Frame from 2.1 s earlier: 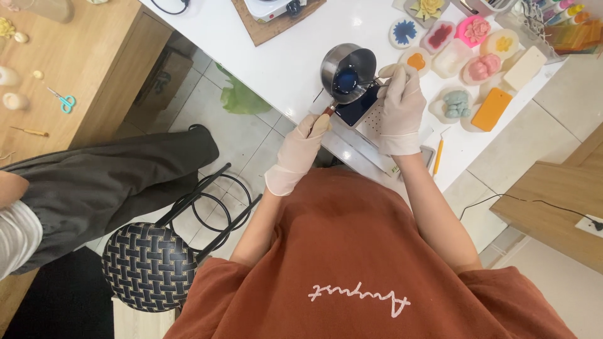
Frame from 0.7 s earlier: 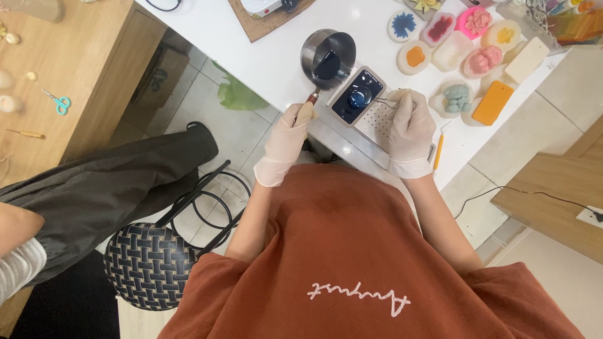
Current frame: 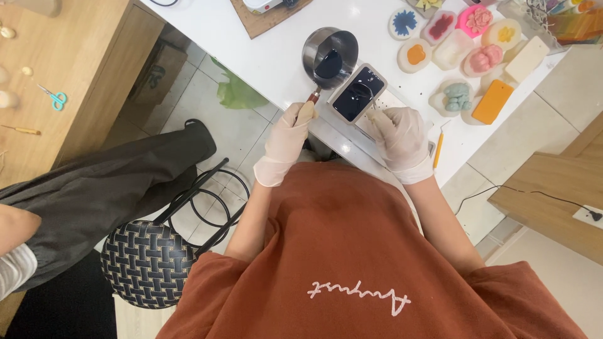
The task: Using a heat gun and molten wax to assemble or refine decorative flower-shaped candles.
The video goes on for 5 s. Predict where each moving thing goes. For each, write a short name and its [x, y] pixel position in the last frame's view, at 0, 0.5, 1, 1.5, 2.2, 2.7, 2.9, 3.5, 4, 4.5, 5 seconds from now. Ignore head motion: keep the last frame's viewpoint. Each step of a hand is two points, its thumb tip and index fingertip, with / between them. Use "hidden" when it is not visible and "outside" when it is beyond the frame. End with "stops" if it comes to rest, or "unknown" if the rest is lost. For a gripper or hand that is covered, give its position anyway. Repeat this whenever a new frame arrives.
small steel saucepan with wooden handle: [329, 60] [338, 64] [348, 72] [347, 74] [328, 62] [315, 56] [313, 56] [321, 56] [337, 66] [336, 65] [326, 59]
small metal ladle spoon: [366, 102] [376, 74] [360, 77] [362, 81] [371, 92] [369, 94] [365, 93] [373, 83] [348, 71] [352, 72] [369, 89]
left hand: [311, 106]/[317, 118] [318, 111]/[322, 121] [325, 119]/[325, 126] [325, 122]/[325, 126] [310, 110]/[315, 120] [299, 106]/[304, 114] [298, 105]/[303, 114] [304, 106]/[308, 115] [319, 115]/[316, 116] [318, 117]/[316, 116] [310, 109]/[312, 115]
right hand: [374, 122]/[369, 111] [416, 78]/[404, 77] [377, 83]/[373, 73] [398, 69]/[385, 72] [416, 84]/[401, 88] [397, 97]/[389, 97] [386, 106]/[381, 100] [413, 85]/[399, 86] [364, 70]/[360, 65] [390, 59]/[379, 63] [415, 79]/[400, 84]

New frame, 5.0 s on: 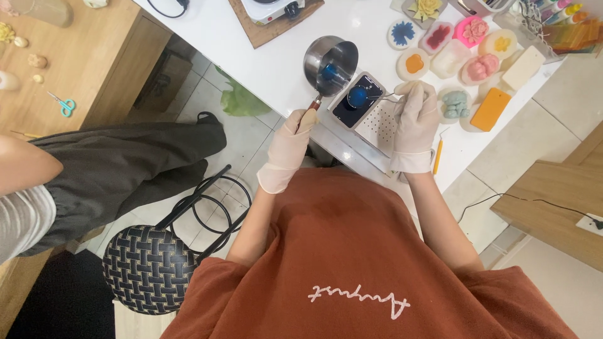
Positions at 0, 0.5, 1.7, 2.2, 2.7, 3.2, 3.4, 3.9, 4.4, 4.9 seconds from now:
small steel saucepan with wooden handle: [330, 67] [320, 64] [319, 62] [318, 61] [316, 61] [318, 61] [319, 62] [331, 68] [333, 63] outside
small metal ladle spoon: [371, 97] [370, 102] [365, 99] [357, 101] [354, 103] [356, 105] [358, 104] [354, 77] [350, 74] [419, 2]
left hand: [313, 115]/[316, 121] [306, 114]/[310, 119] [304, 112]/[309, 118] [304, 111]/[307, 116] [302, 112]/[306, 116] [303, 112]/[308, 117] [303, 112]/[308, 118] [311, 118]/[313, 119] [318, 116]/[313, 116] [370, 32]/[368, 50]
right hand: [417, 88]/[403, 92] [404, 99]/[393, 100] [394, 99]/[386, 99] [381, 102]/[374, 103] [373, 112]/[371, 110] [365, 131]/[357, 127] [367, 131]/[361, 128] [384, 77]/[375, 73] [382, 57]/[369, 65] outside

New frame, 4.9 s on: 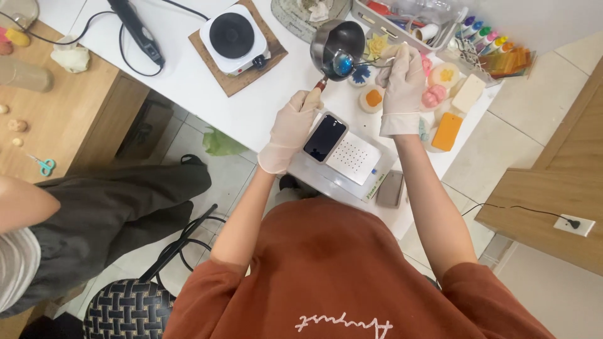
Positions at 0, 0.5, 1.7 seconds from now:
small steel saucepan with wooden handle: [337, 51] [329, 50] [322, 54]
small metal ladle spoon: [357, 64] [386, 60] [386, 54]
right hand: [405, 49]/[391, 55] [418, 53]/[410, 57] [400, 49]/[398, 45]

